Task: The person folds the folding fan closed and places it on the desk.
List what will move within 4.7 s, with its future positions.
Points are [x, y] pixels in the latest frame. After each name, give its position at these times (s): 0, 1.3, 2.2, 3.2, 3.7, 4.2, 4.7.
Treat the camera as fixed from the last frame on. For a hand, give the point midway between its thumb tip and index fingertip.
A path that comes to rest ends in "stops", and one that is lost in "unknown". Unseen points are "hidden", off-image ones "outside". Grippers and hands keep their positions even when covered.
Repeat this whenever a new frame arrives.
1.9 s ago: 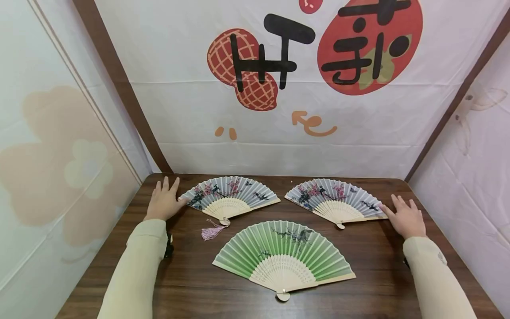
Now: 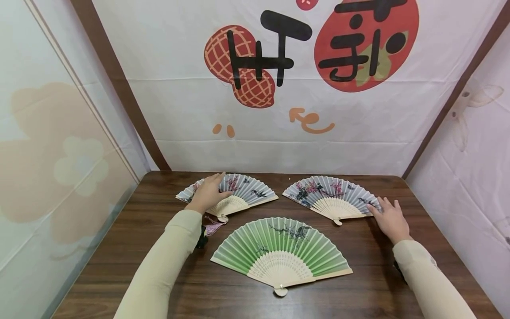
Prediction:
left hand: [218, 182] [246, 186] [258, 188] [267, 190] [272, 191] stops
right hand: [362, 201] [366, 205] [364, 211] [361, 212] [358, 211] [353, 213] [349, 213]

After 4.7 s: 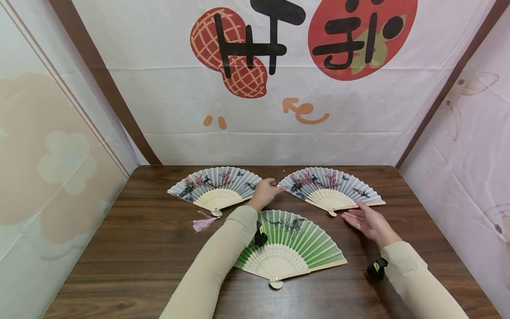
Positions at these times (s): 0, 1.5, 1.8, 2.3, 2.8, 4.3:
grey floral folding fan: [330, 189] [329, 189] [329, 189] [331, 187] [330, 184] [319, 183]
left hand: [270, 182] [273, 184] [271, 183] [269, 179] [266, 177] [257, 174]
right hand: [344, 206] [332, 205] [332, 206] [333, 204] [333, 204] [321, 206]

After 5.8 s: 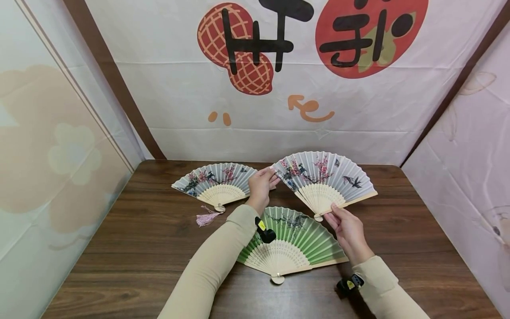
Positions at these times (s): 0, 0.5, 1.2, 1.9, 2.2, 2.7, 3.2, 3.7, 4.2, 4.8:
right hand: [322, 205] [321, 204] [319, 205] [317, 206] [316, 206] [314, 206] [314, 207] stops

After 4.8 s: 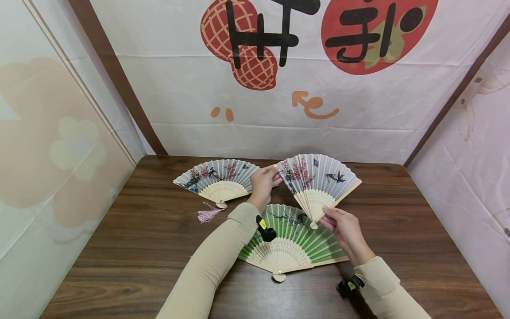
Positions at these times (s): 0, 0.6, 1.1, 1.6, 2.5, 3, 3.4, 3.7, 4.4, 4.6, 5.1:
grey floral folding fan: [316, 185] [317, 187] [315, 188] [315, 189] [312, 190] [312, 191] [311, 191] stops
right hand: [313, 207] [313, 209] [311, 210] [311, 211] [308, 214] [307, 214] [306, 214] [305, 214] [304, 215] stops

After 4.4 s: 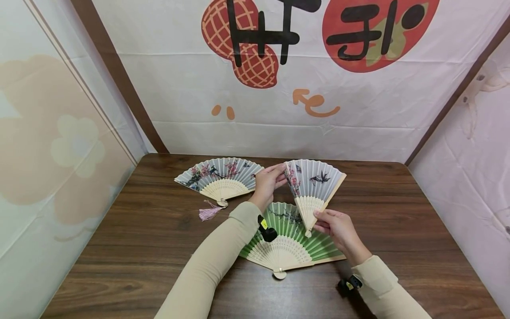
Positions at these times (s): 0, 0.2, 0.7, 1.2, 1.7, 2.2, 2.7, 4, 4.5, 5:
grey floral folding fan: [312, 191] [312, 191] [310, 193] [310, 193] [309, 194] [309, 195] [308, 197] [306, 201] stops
left hand: [275, 165] [275, 166] [276, 166] [277, 167] [278, 168] [278, 168] [280, 169] [283, 171] stops
right hand: [305, 214] [305, 214] [302, 215] [301, 216] [301, 218] [300, 219] [298, 218] [294, 223] stops

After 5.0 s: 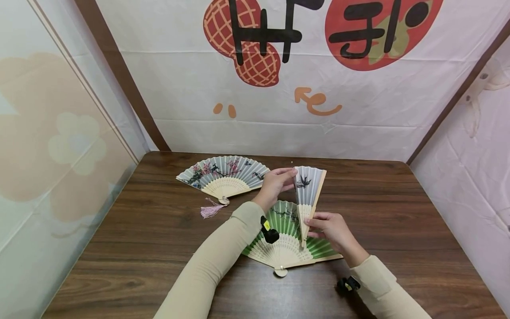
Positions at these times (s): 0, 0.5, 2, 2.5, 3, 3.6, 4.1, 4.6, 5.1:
left hand: [286, 170] [286, 171] [287, 172] [288, 172] [288, 172] [289, 172] [290, 173] [292, 174] [297, 181]
right hand: [294, 221] [292, 221] [290, 220] [291, 218] [291, 217] [291, 216] [291, 217] [292, 214] [295, 204]

